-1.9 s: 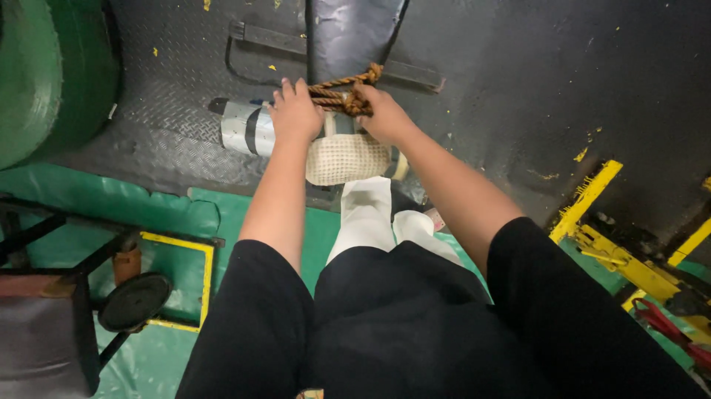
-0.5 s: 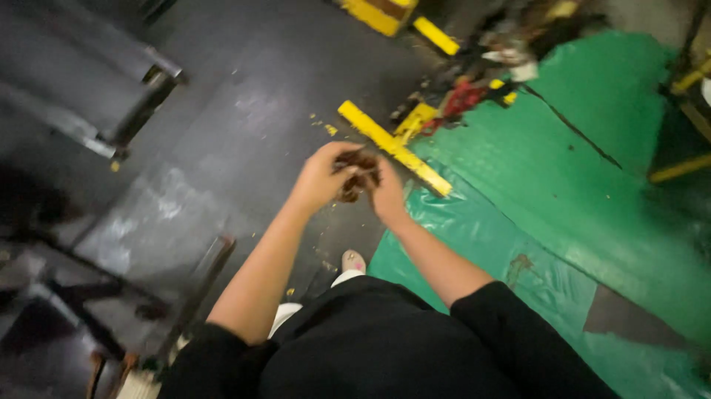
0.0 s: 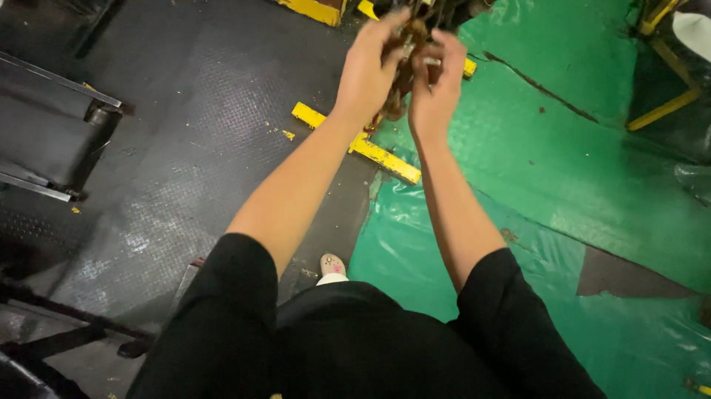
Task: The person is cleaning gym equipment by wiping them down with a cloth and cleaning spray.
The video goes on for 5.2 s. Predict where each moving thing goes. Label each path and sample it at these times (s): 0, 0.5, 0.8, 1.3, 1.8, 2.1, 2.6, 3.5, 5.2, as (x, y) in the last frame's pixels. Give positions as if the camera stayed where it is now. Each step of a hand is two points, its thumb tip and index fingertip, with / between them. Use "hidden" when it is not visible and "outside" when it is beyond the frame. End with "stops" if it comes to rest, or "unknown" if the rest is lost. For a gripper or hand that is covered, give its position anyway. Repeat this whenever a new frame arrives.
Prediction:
knotted brown rope handle: (403, 67) (413, 25) (420, 24) (426, 26) (435, 17) (435, 17) hidden hidden hidden
twisted brown rope handle: outside outside outside outside outside outside outside (102, 383) (425, 18)
left hand: (399, 54)/(406, 15) (405, 2)/outside (413, 9)/outside outside (352, 84)/(352, 41) (241, 236)/(217, 207) outside outside/(76, 398) unknown
right hand: (417, 62)/(437, 36) (426, 18)/outside (435, 23)/outside (445, 1)/outside (413, 32)/(440, 5) (290, 168)/(291, 146) (142, 353)/(128, 349) (107, 386)/(89, 369) (443, 6)/outside

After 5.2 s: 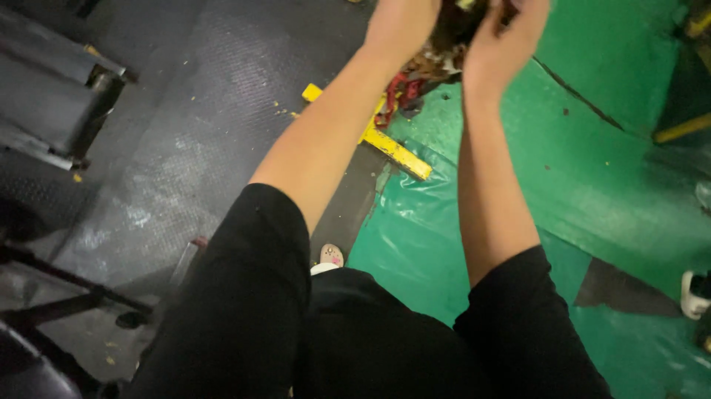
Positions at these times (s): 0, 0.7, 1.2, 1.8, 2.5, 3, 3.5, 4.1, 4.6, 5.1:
cream waffle cloth: outside outside outside (127, 355) (150, 324) (140, 294) (143, 148) (78, 8) outside outside
right hand: (502, 3)/outside (234, 225)/(222, 210) (107, 381)/(90, 374) (91, 390)/(99, 356) (107, 324)/(118, 317) (101, 285)/(121, 289) (112, 122)/(124, 131) outside outside outside

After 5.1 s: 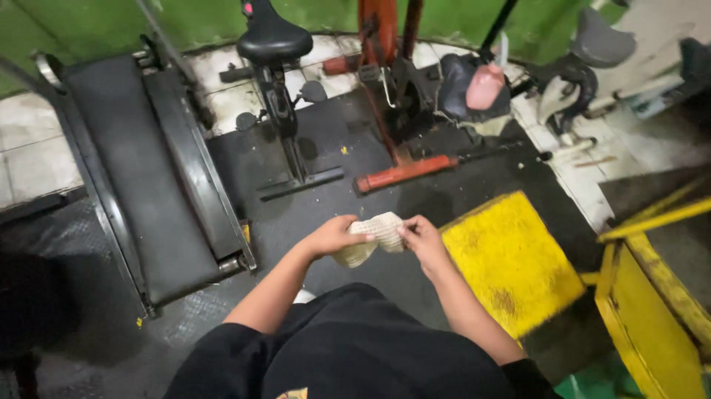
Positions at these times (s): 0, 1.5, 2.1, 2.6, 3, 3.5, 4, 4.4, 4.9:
cream waffle cloth: (372, 235) (367, 71) (331, 70) (333, 66) (339, 62) (362, 53) (389, 61) (397, 62) (398, 47)
pink spray bottle: (485, 84) (478, 93) (384, 83) (381, 80) (389, 83) (431, 64) (494, 85) (497, 78) (496, 75)
left hand: (369, 241)/(360, 237) (365, 61)/(363, 66) (327, 64)/(325, 69) (327, 58)/(327, 63) (330, 56)/(332, 59) (362, 48)/(359, 44) (387, 59)/(382, 53) (394, 60)/(388, 55) (389, 48)/(387, 39)
right hand: (398, 229)/(399, 229) (476, 65)/(483, 49) (365, 57)/(351, 55) (355, 55)/(347, 54) (363, 57)/(354, 53) (434, 39)/(435, 25) (496, 62)/(521, 48) (505, 79)/(529, 38) (427, 29)/(425, 16)

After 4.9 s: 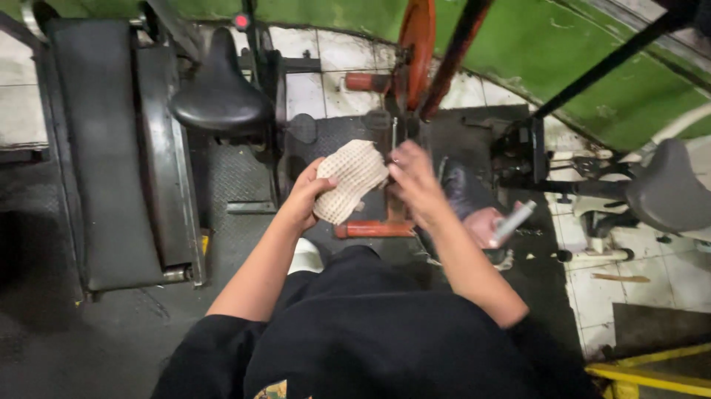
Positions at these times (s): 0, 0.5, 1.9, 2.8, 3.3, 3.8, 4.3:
cream waffle cloth: (350, 180) (272, 125) outside outside outside outside outside
left hand: (335, 181)/(341, 162) (252, 130)/(247, 120) outside outside outside outside outside
right hand: (394, 170)/(403, 144) (289, 110)/(280, 111) outside outside outside outside outside

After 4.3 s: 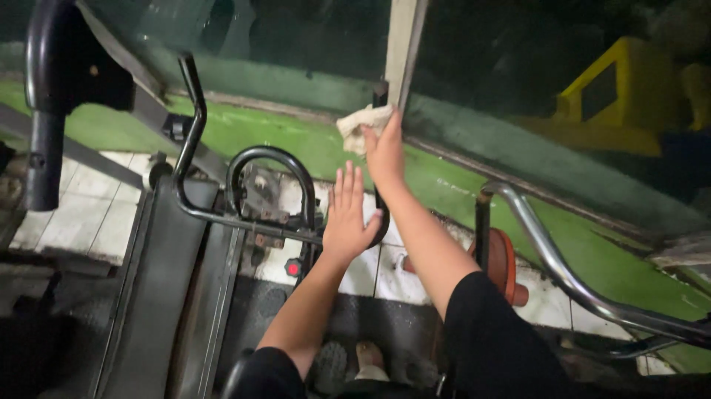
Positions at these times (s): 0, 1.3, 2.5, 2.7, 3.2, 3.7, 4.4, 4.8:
cream waffle cloth: (363, 126) (381, 175) (308, 227) (294, 185) (274, 162) (280, 160) (285, 174) (273, 158)
left hand: (384, 215)/(356, 168) (365, 195)/(359, 184) (306, 264)/(300, 233) (287, 221)/(285, 194) (290, 187)/(292, 154) (302, 185)/(310, 159) (299, 205)/(311, 178) (265, 169)/(257, 136)
right hand: (365, 125)/(394, 102) (367, 187)/(386, 154) (320, 237)/(320, 215) (299, 194)/(297, 163) (292, 175)/(299, 140) (292, 179)/(309, 154) (300, 197)/(311, 168) (273, 154)/(266, 134)

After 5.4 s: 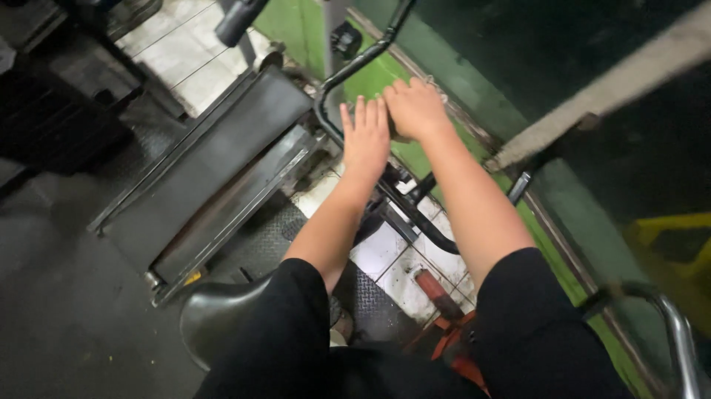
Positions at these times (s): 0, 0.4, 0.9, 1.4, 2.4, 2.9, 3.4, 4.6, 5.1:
cream waffle cloth: (431, 93) (398, 122) (397, 124) (380, 123) (175, 313) (56, 365) outside outside outside
left hand: (379, 126)/(376, 97) (374, 125)/(374, 100) (370, 120)/(373, 106) (361, 126)/(364, 121) (168, 297)/(167, 287) (36, 348)/(55, 336) outside outside outside
right hand: (391, 111)/(392, 101) (388, 114)/(383, 100) (391, 107)/(382, 98) (383, 120)/(369, 106) (179, 328)/(164, 297) (51, 378)/(55, 341) outside/(10, 391) outside/(4, 339) (7, 321)/(14, 318)

